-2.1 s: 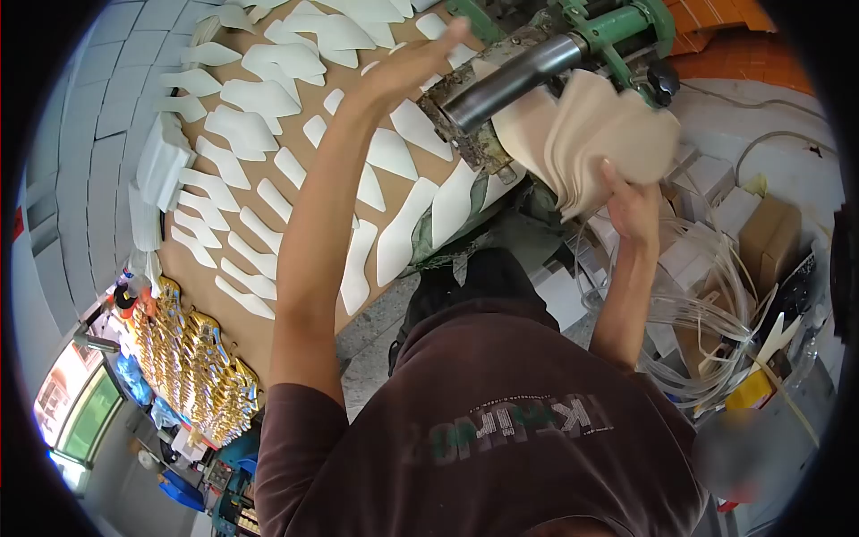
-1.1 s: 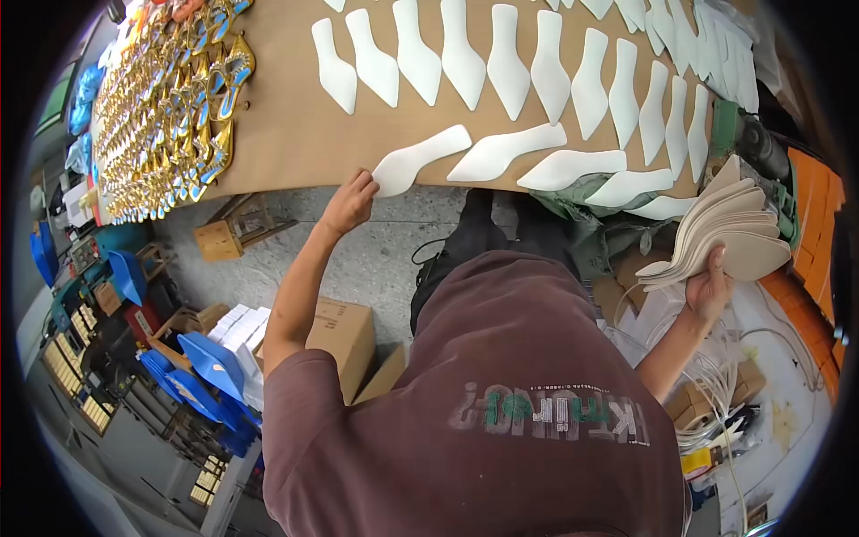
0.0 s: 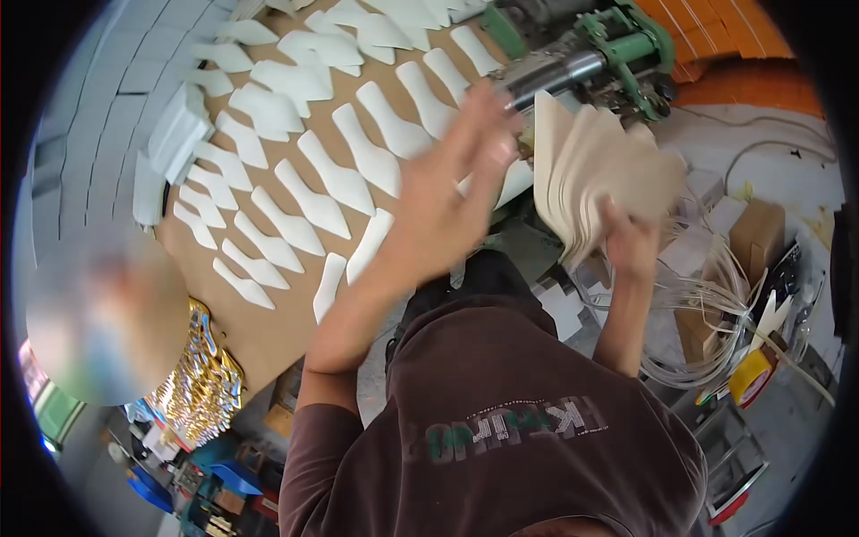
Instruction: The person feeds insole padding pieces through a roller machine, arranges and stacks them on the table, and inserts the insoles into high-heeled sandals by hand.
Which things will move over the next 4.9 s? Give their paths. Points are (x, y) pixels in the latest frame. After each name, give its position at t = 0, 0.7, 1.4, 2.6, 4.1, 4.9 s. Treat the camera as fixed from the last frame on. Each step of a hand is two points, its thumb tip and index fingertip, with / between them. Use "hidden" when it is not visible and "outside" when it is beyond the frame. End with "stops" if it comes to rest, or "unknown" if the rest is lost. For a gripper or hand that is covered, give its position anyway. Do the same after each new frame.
fanned stack of beige insoles: (604, 175) (619, 175) (409, 280) (411, 313) (634, 180) (611, 238)
white insole pad: hidden (500, 42) (286, 359) (297, 325) hidden hidden
white insole pad: hidden hidden hidden hidden (490, 65) (643, 38)
left hand: (500, 161)/(501, 116) (469, 40)/(481, 22) (291, 382)/(289, 380) (310, 355)/(293, 346) (487, 30)/(482, 18) (684, 111)/(681, 103)
right hand: (600, 203)/(604, 176) (623, 195)/(631, 172) (418, 304)/(417, 269) (416, 336)/(419, 304) (629, 193)/(627, 181) (612, 256)/(611, 239)

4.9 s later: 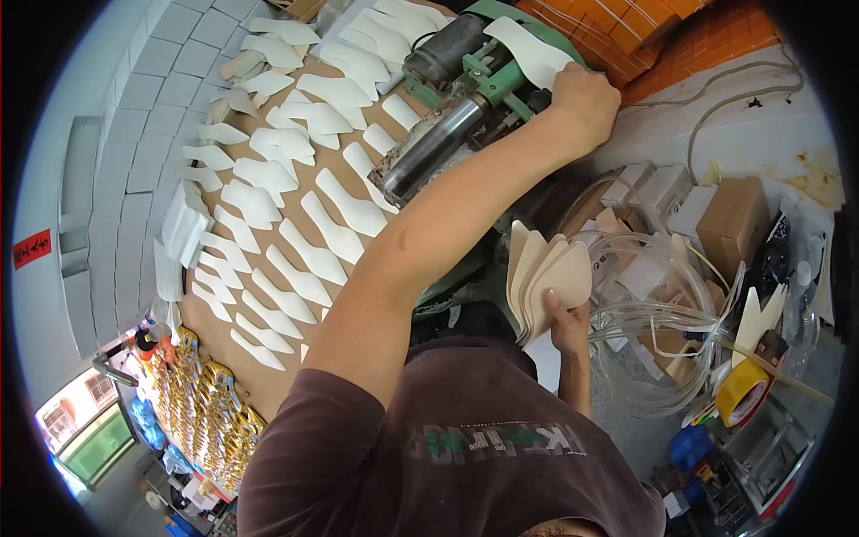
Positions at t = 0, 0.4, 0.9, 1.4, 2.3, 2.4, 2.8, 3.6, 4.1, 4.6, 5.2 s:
fanned stack of beige insoles: (548, 275) (555, 266) (537, 215) (555, 189) (566, 212) (545, 208) (542, 196) (542, 216) (508, 205) (561, 219) (523, 249)
white insole pad: hidden hidden (486, 204) (445, 142) (411, 129) (399, 128) stops
white insole pad: hidden hidden hidden hidden (507, 195) (497, 193) (456, 175) (373, 178) stops
white insole pad: hidden hidden hidden hidden hidden hidden hidden hidden (468, 187) (364, 128) (344, 206)
left hand: (591, 117)/(586, 108) (614, 149)/(611, 125) (389, 195)/(374, 154) (402, 122)/(410, 127) (439, 175)/(434, 163) (400, 176)/(396, 163) (389, 120)/(403, 124) (408, 200)/(401, 189) (345, 177)/(355, 171) (297, 129)/(291, 117) (386, 247)/(374, 233)
right hand: (549, 295)/(551, 275) (555, 293)/(566, 267) (534, 246)/(541, 216) (553, 211)/(559, 195) (559, 246)/(571, 215) (545, 235)/(552, 205) (535, 218)/(539, 198) (543, 240)/(545, 224) (511, 218)/(510, 213) (556, 236)/(557, 223) (528, 255)/(530, 238)

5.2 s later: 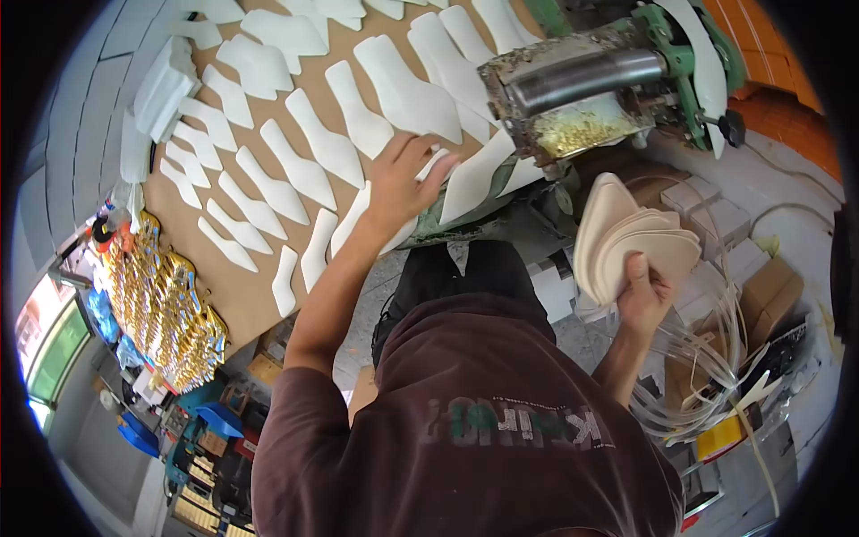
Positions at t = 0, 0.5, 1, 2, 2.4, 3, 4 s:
fanned stack of beige insoles: (634, 244) (637, 188) (679, 236) (637, 158) (677, 225) (631, 208) (647, 220)
white insole pad: hidden (595, 143) (516, 10) (400, 92) (376, 114) stops
white insole pad: hidden hidden (648, 198) (582, 132) (521, 15) (320, 136) (258, 225)
left hand: (454, 166)/(441, 142) (463, 29)/(463, 5) outside (477, 34)/(480, 31) outside (367, 184)/(359, 170) (202, 158)/(186, 145)
right hand: (638, 255)/(644, 236) (637, 197)/(632, 190) (682, 264)/(681, 245) (632, 195)/(627, 185) (667, 236)/(666, 220) (624, 231)/(624, 219) (641, 237)/(631, 223)

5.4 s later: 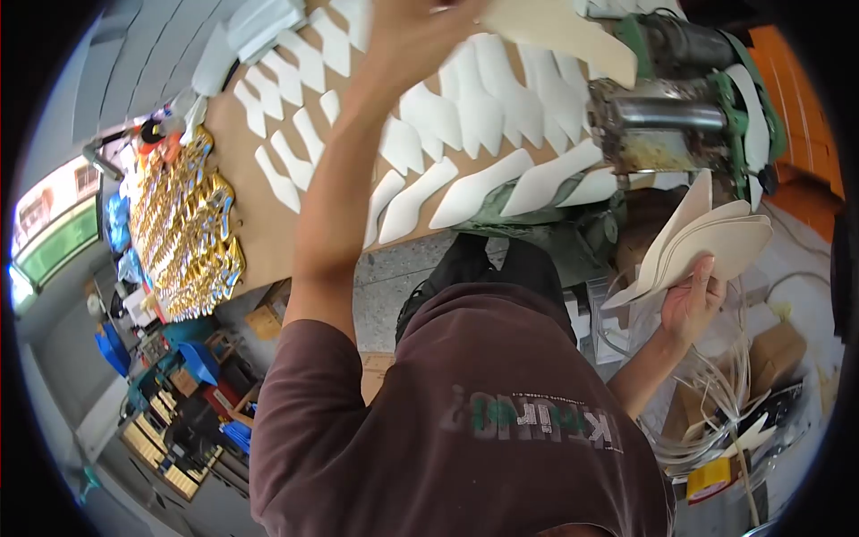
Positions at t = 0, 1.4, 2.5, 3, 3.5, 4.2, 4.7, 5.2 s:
fanned stack of beige insoles: (701, 246) (715, 235) (598, 267) (679, 213) (696, 275) (613, 294) (675, 188) (673, 267)
white insole pad: hidden hidden hidden (660, 180) (668, 75) (573, 173) (563, 187) (563, 187)
white insole pad: hidden hidden hidden hidden hidden hidden (634, 151) (606, 74)
left hand: (490, 18)/outside (604, 31)/outside (512, 236)/(549, 196) (627, 58)/(616, 32) (666, 41)/(670, 7) (566, 235)/(570, 218) (584, 66)/(575, 57) (600, 109)/(601, 87)
right hand: (708, 269)/(705, 253) (709, 252)/(704, 241) (607, 263)/(612, 240) (684, 223)/(679, 221) (697, 293)/(695, 282) (613, 307)/(610, 301) (673, 200)/(671, 196) (676, 280)/(682, 267)

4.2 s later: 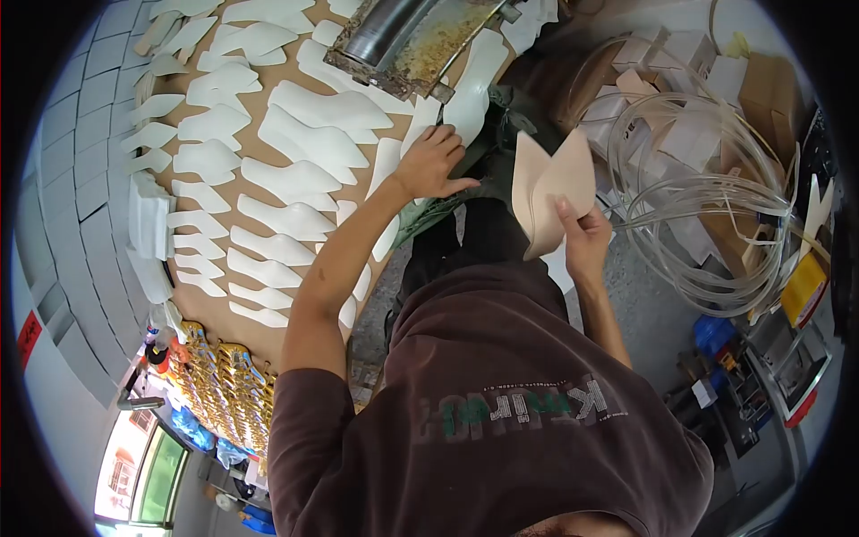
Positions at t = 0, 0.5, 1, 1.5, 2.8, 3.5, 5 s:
fanned stack of beige insoles: (553, 188) (496, 43) (577, 112) (528, 140) hidden hidden hidden
white insole pad: (423, 121) (412, 148) (412, 148) hidden hidden hidden hidden
white insole pad: hidden (447, 50) (285, 62) (414, 188) (413, 180) stops
white insole pad: hidden hidden hidden (519, 101) (357, 226) (374, 231) (374, 231)
white insole pad: hidden hidden hidden hidden (514, 109) (490, 62) outside
left hand: (473, 173)/(463, 157) (307, 55)/(305, 52) (237, 146)/(221, 131) (413, 255)/(410, 235) (345, 306)/(342, 300) (324, 182)/(304, 162) unknown
right hand: (562, 201)/(558, 195) (502, 55)/(503, 53) (590, 122)/(589, 103) (538, 162)/(538, 142) (521, 112)/(519, 107) (504, 64)/(525, 49) (553, 28)/(543, 31)

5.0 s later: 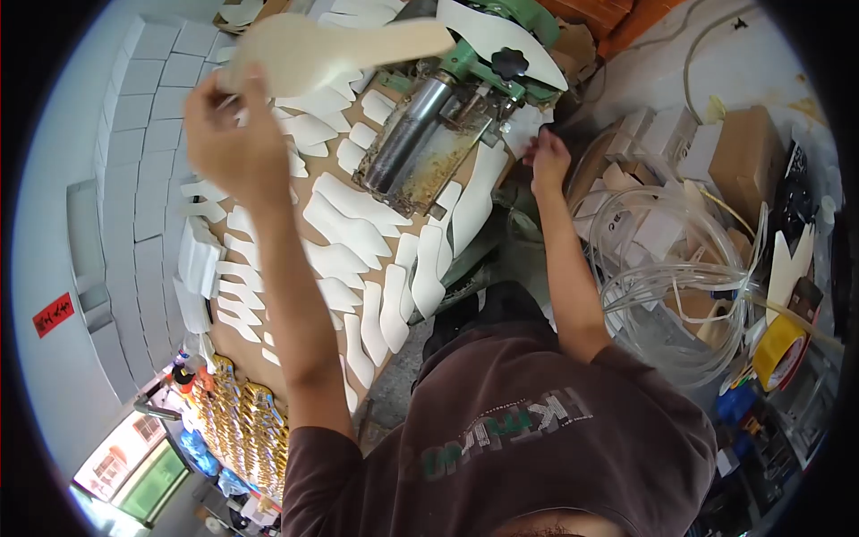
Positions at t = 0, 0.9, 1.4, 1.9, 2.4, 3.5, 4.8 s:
white insole pad: (322, 51) (397, 131) (425, 141) (421, 140) (421, 140) hidden hidden
left hand: (255, 75)/(234, 75) (428, 178)/(429, 164) (476, 204)/(468, 189) (482, 303)/(452, 256) (394, 491)/(361, 468) (312, 534)/(293, 518) (333, 528)/(315, 518)
right hand: (543, 133)/(536, 135) (516, 199)/(517, 191) (511, 197)/(504, 195) (479, 231)/(456, 248) (275, 427)/(299, 452) (335, 536)/(318, 528) (345, 534)/(334, 523)

